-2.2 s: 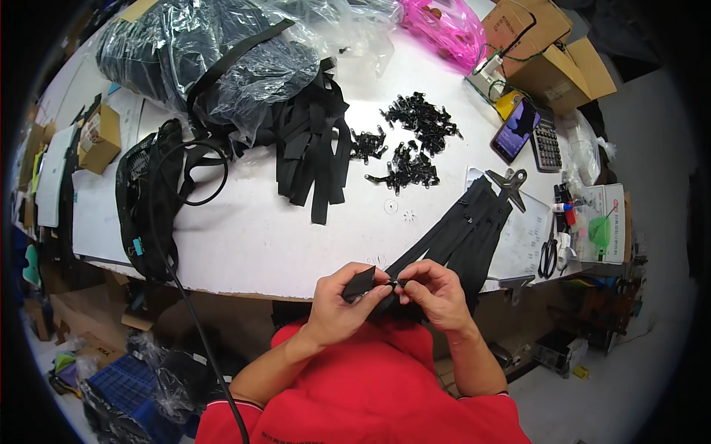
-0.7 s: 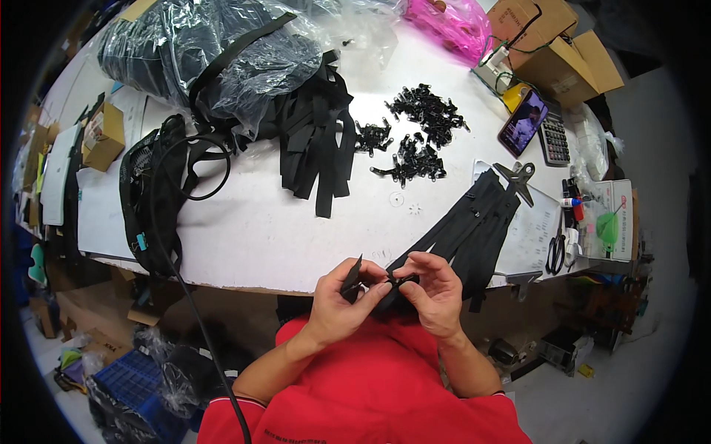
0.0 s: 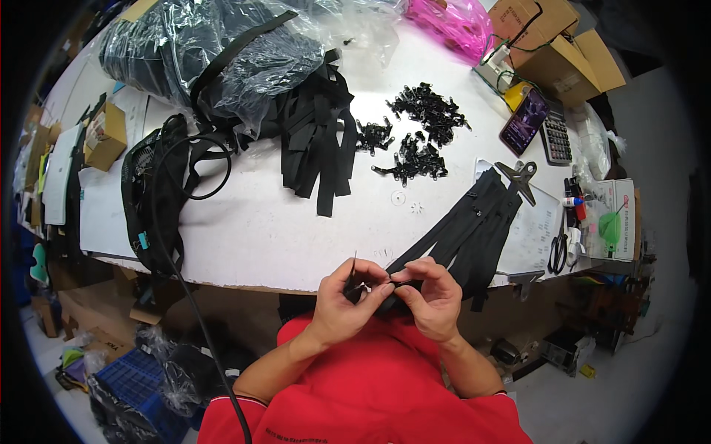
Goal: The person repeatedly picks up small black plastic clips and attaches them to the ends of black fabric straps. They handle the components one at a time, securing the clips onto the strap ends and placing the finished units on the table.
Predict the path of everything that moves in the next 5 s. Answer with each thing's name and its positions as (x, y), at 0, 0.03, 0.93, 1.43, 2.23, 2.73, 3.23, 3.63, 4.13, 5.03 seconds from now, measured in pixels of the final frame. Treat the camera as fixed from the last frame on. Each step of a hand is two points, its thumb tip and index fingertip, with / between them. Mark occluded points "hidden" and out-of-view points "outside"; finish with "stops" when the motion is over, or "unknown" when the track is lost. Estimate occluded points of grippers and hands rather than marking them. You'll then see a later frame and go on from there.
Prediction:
black fabric strap: (379, 287) (379, 288) (378, 288) (380, 290) (380, 287) (375, 292) (384, 293) (391, 267) (399, 264) hidden
black fabric strap: hidden hidden hidden hidden hidden hidden (358, 251) (373, 299) (275, 258) (365, 306)
black fabric strap: hidden hidden hidden hidden hidden hidden (344, 241) (363, 262) hidden hidden
left hand: (386, 286)/(382, 275) (386, 285)/(382, 274) (377, 282)/(381, 271) (376, 286)/(384, 274) (377, 285)/(380, 274) (370, 289)/(369, 280) (364, 262)/(379, 258) (379, 281)/(397, 279) (288, 259)/(283, 248) (367, 294)/(377, 282)
right hand: (396, 289)/(406, 264) (395, 288)/(406, 265) (387, 286)/(390, 279) (391, 291)/(390, 289) (379, 288)/(383, 288) (379, 286)/(388, 279) (381, 308)/(392, 307) (417, 264)/(419, 240) (493, 254)/(494, 243) (389, 289)/(385, 276)

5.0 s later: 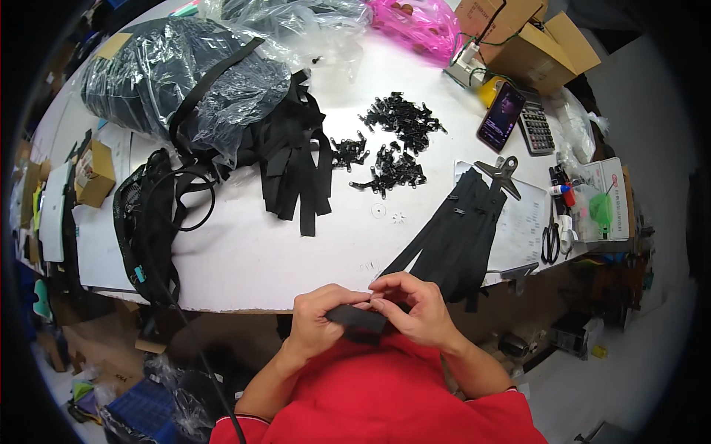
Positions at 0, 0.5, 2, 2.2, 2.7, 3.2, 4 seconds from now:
black fabric strap: (358, 319) (337, 300) (365, 282) (362, 278) (357, 270) (362, 282) (359, 288)
small black clip: (357, 185) (357, 183) (386, 291) (381, 287) (381, 282) (378, 290) hidden
left hand: (359, 306)/(366, 294) (331, 290)/(338, 286) (379, 294)/(371, 273) (375, 290)/(371, 272) (366, 286)/(368, 271) (368, 292)/(373, 279) (356, 292)/(364, 279)
right hand: (379, 300)/(374, 288) (367, 186)/(366, 171) (393, 297)/(395, 285) (393, 292)/(393, 284) (384, 290)/(383, 286) (382, 293)/(386, 293) (368, 291)/(373, 290)

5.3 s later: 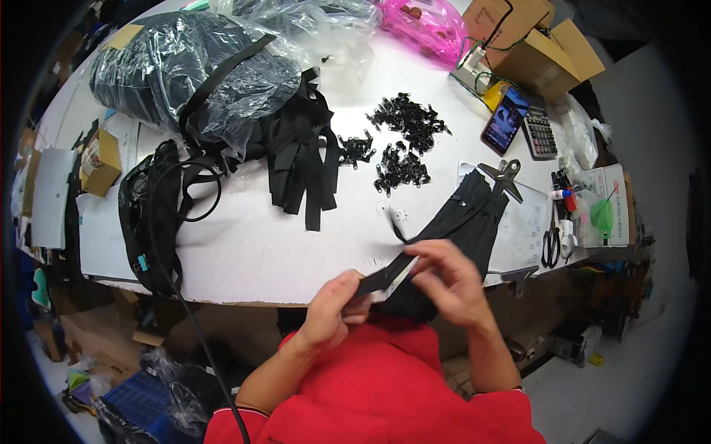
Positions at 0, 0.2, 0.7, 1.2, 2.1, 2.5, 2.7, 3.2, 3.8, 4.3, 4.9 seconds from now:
black fabric strap: (409, 240) (419, 224) stops
black fabric strap: (366, 291) (374, 312) (380, 296) (357, 302) (369, 293) (368, 294) (365, 295) (369, 293) (366, 294) stops
small black clip: hidden hidden (381, 189) (380, 180) (378, 284) (377, 285) (374, 285) (381, 283) (372, 281) stops
left hand: (353, 277)/(360, 293) (370, 287)/(386, 299) (378, 284)/(380, 279) (349, 301)/(346, 296) (369, 291)/(366, 276) (369, 288)/(364, 278) (366, 288)/(365, 276) (364, 286)/(373, 275) (361, 286)/(371, 274) (359, 286)/(368, 276) (357, 288)/(362, 279)
right hand: (422, 273)/(418, 248) (391, 282)/(388, 269) (393, 283)/(392, 272) (388, 181)/(384, 173) (384, 290)/(386, 276) (384, 293)/(385, 280) (383, 290)/(382, 281) (383, 292)/(382, 290) (373, 293)/(374, 290) (369, 290)/(374, 289) (366, 292)/(371, 290)

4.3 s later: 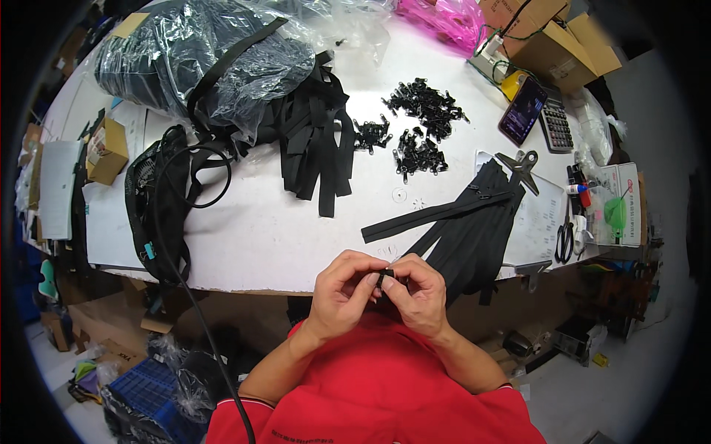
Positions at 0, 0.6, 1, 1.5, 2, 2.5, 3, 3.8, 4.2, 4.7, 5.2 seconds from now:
black fabric strap: (378, 284) (376, 287) (378, 296) (378, 286) (377, 294) (386, 291) (388, 276) (373, 264) (353, 259) (364, 278) (371, 278)
small black clip: (388, 272) (388, 276) (386, 276) (385, 276) hidden hidden hidden hidden hidden (368, 259) (375, 260)
left hand: (373, 275)/(383, 265) (371, 277)/(377, 268) (370, 282)/(381, 270) (371, 278)/(371, 266) (374, 280)/(375, 275) (384, 283)/(387, 280) (385, 257)/(387, 259) (377, 277)/(363, 269) (357, 264)/(350, 244) (361, 267)/(355, 255) (363, 271)/(371, 262)
right hand: (383, 280)/(388, 279) (380, 282)/(385, 280) (379, 288)/(383, 282) (383, 284)/(385, 277) (382, 288)/(384, 280) (384, 298)/(388, 298) (382, 296)/(388, 290) (376, 284)/(385, 266) (367, 290)/(370, 273) (368, 293)/(366, 278) (379, 274)/(378, 263)

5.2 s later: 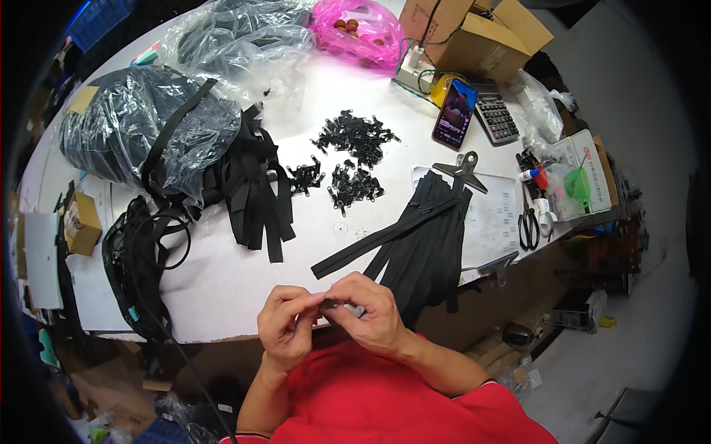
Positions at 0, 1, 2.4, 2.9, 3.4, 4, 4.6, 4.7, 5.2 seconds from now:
black fabric strap: (386, 235) (386, 235) (386, 235) (386, 235) (386, 235) (386, 235) (400, 226) hidden hidden
small black clip: (322, 294) (338, 292) (341, 302) (341, 300) (339, 302) hidden hidden hidden hidden
bundle of black straps with clips: (421, 249) (421, 249) (421, 249) (421, 249) (421, 249) (421, 249) (416, 254) (419, 250) (421, 231)
left hand: (316, 306)/(319, 297) (324, 298)/(328, 285) (325, 306)/(321, 298) (327, 304)/(331, 296) (326, 305)/(328, 297) (326, 305)/(325, 300) (373, 271)/(357, 241) (398, 297)/(381, 262) (408, 309)/(403, 286)
right hand: (330, 307)/(327, 296) (336, 302)/(339, 295) (338, 309)/(336, 301) (338, 308)/(344, 304) (335, 310)/(341, 305) (336, 324)/(341, 316) (441, 218)/(470, 199) (438, 238)/(474, 224) (410, 251)/(436, 221)

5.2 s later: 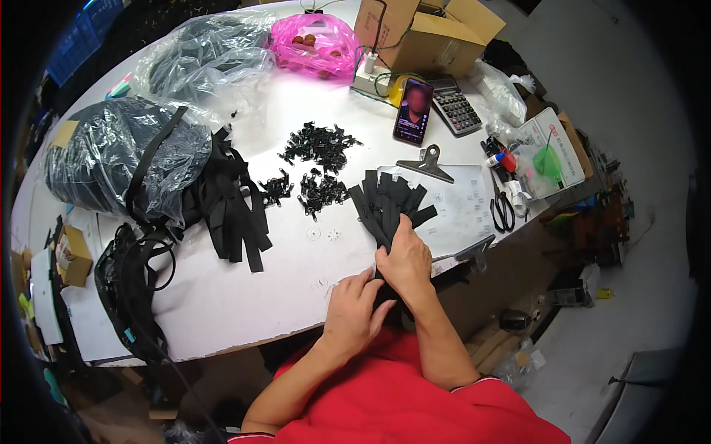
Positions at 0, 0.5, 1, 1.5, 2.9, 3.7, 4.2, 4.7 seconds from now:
bundle of black straps with clips: (393, 228) (434, 255) (461, 338) (453, 289) hidden hidden hidden hidden
bunch of plain black straps: hidden hidden hidden hidden (257, 233) (284, 303) (224, 333) (246, 310)
black fabric strap: hidden hidden hidden hidden hidden (230, 255) (234, 247) (239, 267)
left hand: (389, 303)/(380, 281) (391, 320)/(387, 290) (347, 277)/(345, 268) (352, 275)/(350, 267) (241, 369)/(272, 362) (267, 283)/(277, 274) (225, 317)/(231, 306) (247, 289)/(258, 278)
right hand: (384, 248)/(406, 216) (431, 261)/(431, 235) (460, 328)/(465, 316) (485, 278)/(484, 277) (258, 236)/(269, 222) (343, 349)/(353, 343) (237, 256)/(255, 252) (282, 310)/(290, 307)

